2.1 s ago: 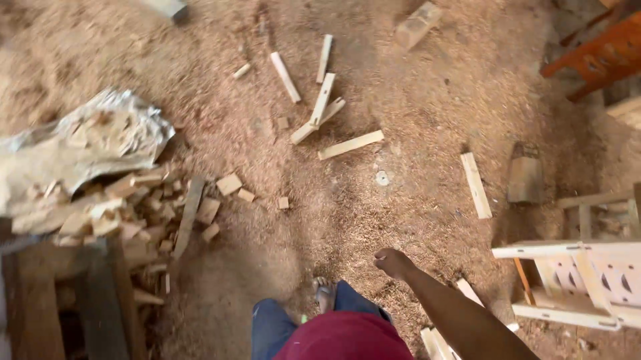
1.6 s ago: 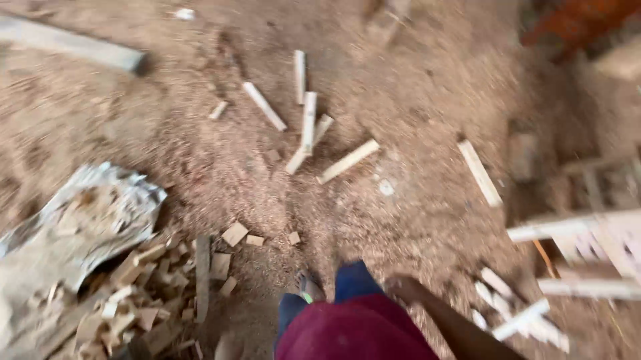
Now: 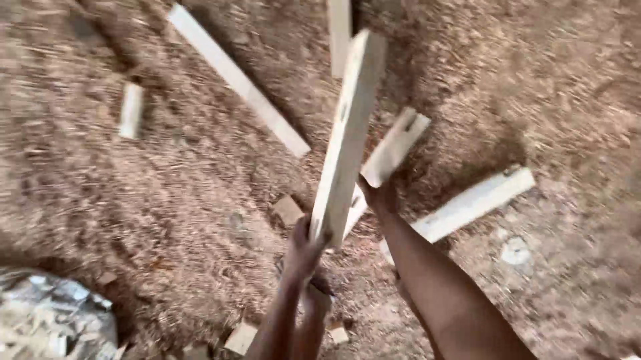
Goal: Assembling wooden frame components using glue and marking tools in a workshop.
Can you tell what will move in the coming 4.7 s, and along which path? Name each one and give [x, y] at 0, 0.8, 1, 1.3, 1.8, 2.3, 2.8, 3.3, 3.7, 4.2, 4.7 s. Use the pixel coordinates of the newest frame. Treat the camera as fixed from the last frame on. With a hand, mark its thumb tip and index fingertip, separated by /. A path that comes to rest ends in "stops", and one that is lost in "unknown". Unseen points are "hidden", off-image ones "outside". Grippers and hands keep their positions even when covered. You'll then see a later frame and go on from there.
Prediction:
mortised wooden rail with dark grain streak: [347, 140] outside outside outside outside outside outside outside [240, 333] outside outside
pale mortised wooden rail: [381, 170] outside outside outside outside outside outside [394, 326] [304, 204] stops
pale mortised wooden rail: [461, 212] [461, 212] [461, 212] [461, 212] [461, 212] [461, 212] [461, 212] [461, 212] [461, 212] [402, 263] outside
right hand: [363, 176]/[397, 168] [455, 351]/[396, 325] outside outside outside outside outside [387, 359]/[389, 355] [334, 239]/[352, 233] [406, 290]/[395, 283] outside

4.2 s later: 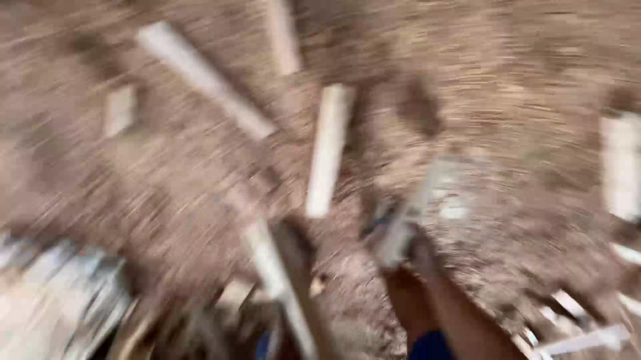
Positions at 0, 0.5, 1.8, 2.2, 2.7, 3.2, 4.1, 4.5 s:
mortised wooden rail with dark grain streak: [285, 295] [241, 317] outside outside outside outside outside outside
pale mortised wooden rail: [411, 212] [424, 331] outside outside outside outside outside outside
left hand: [336, 256]/[354, 257] [197, 290]/[226, 274] outside outside outside outside outside outside
right hand: [413, 235]/[401, 233] outside outside outside outside outside outside outside

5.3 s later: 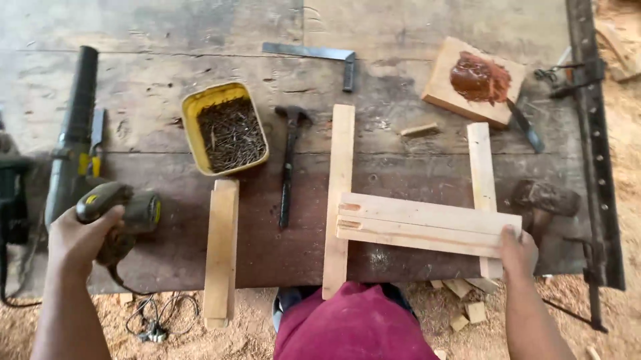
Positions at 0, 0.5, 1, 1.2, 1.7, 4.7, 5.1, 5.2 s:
mortised wooden rail with dark grain streak: [426, 235] [421, 238] [432, 241] [432, 244] [429, 246] [457, 260] [435, 269] [437, 268]
pale mortised wooden rail: [431, 214] [425, 217] [434, 219] [434, 222] [431, 223] [458, 238] [438, 246] [440, 246]
dark green electric blower: [88, 190] [92, 219] [167, 236] [164, 223] [159, 213] [226, 159] [270, 157] [280, 157]
left hand: [122, 208]/[108, 205] [102, 259]/[87, 243] [161, 293]/[155, 290] [162, 272]/[162, 271] [163, 261]/[159, 258] [170, 269]/[168, 262] unknown
right hand: [510, 226]/[513, 228] [479, 224]/[505, 206] [349, 248]/[358, 196] [348, 248]/[357, 199] [345, 250]/[355, 202] [411, 260]/[393, 264] [416, 265]/[388, 271] [410, 268]/[388, 271]

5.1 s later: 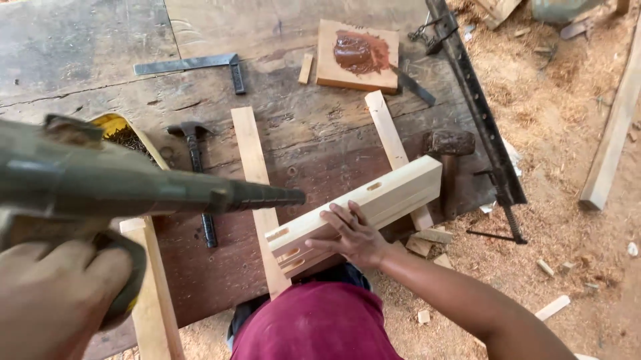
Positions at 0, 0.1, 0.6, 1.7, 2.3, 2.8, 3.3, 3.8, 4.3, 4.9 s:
mortised wooden rail with dark grain streak: [361, 226] [362, 224] [357, 224] [363, 219] [335, 203] [335, 189] [353, 179] [346, 185] [343, 201] [339, 198]
pale mortised wooden rail: [356, 204] [358, 203] [356, 202] [356, 203] [335, 180] [336, 172] [348, 163] [333, 170] [332, 183] [338, 172]
dark green electric blower: [87, 164] [98, 161] [213, 68] hidden hidden outside outside outside [42, 276] [42, 276]
right hand: [339, 228]/[308, 243] [335, 233]/[308, 243] [335, 233]/[308, 248] [343, 248]/[315, 222] [403, 200]/[363, 170] [398, 195]/[362, 170] [381, 199]/[351, 164] [340, 212]/[307, 167] [328, 228]/[292, 183] [366, 135]/[366, 110]

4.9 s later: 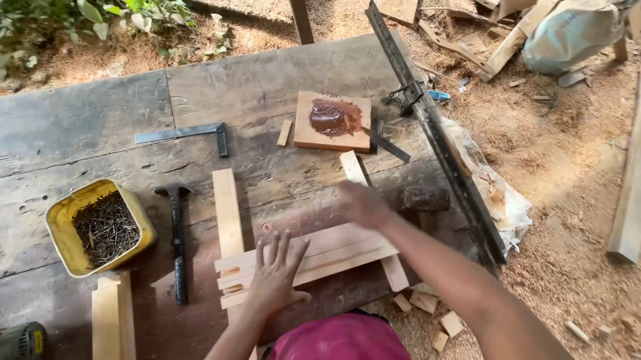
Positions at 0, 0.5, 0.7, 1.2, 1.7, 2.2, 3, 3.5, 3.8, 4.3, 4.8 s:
mortised wooden rail with dark grain streak: [312, 272] [324, 252] [327, 238] [320, 232] [326, 217] [326, 217] [326, 217] [326, 217] [326, 217] [326, 217] hidden
pale mortised wooden rail: [306, 248] [314, 231] [318, 222] [324, 245] [330, 230] [330, 230] [330, 230] [330, 230] [330, 230] [330, 230] [325, 255]
dark flat glue knife: [387, 146] [387, 146] [385, 130] [384, 118] [380, 119] [358, 124] [360, 122] [354, 111] [349, 114] [360, 149] [339, 292]
left hand: [308, 299]/[304, 236] [307, 268]/[331, 234] [307, 262]/[334, 234] [325, 289]/[330, 268] [305, 145]/[287, 122] [307, 146]/[292, 130] [308, 150]/[292, 132] [308, 150]/[292, 131] [307, 151]/[290, 132] [288, 207]/[282, 191] [303, 269]/[302, 261]
right hand: [334, 209]/[336, 183] [392, 153]/[388, 137] [394, 139]/[386, 127] [391, 126]/[383, 115] [390, 128]/[380, 115] [366, 137]/[359, 122] [364, 131]/[348, 119] [363, 126]/[343, 119] [354, 127]/[335, 118] [374, 158]/[364, 152] [354, 296]/[340, 288]

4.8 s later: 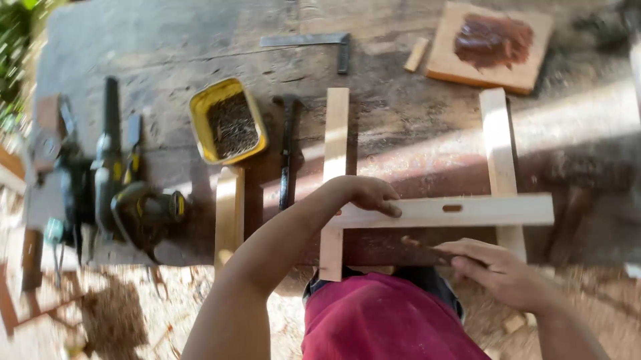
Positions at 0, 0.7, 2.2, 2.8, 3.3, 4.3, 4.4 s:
pale mortised wooden rail: [436, 211] [417, 218] [426, 208] [416, 215] [419, 216] [421, 208] [421, 210]
dark flat glue knife: [441, 252] [339, 260] [337, 255] [321, 257] [317, 271] [345, 269] [348, 266]
left hand: [399, 215]/[397, 204] [401, 215]/[392, 204] [409, 209]/[399, 201] [407, 215]/[399, 206] [406, 215]/[395, 209] [373, 216]/[415, 181] [373, 222]/[414, 177]
right hand: [457, 261]/[440, 247] [339, 283]/[343, 261] [325, 265]/[336, 245] [312, 266]/[325, 246] [308, 272]/[319, 253] [341, 284]/[347, 262] [346, 281]/[353, 257]

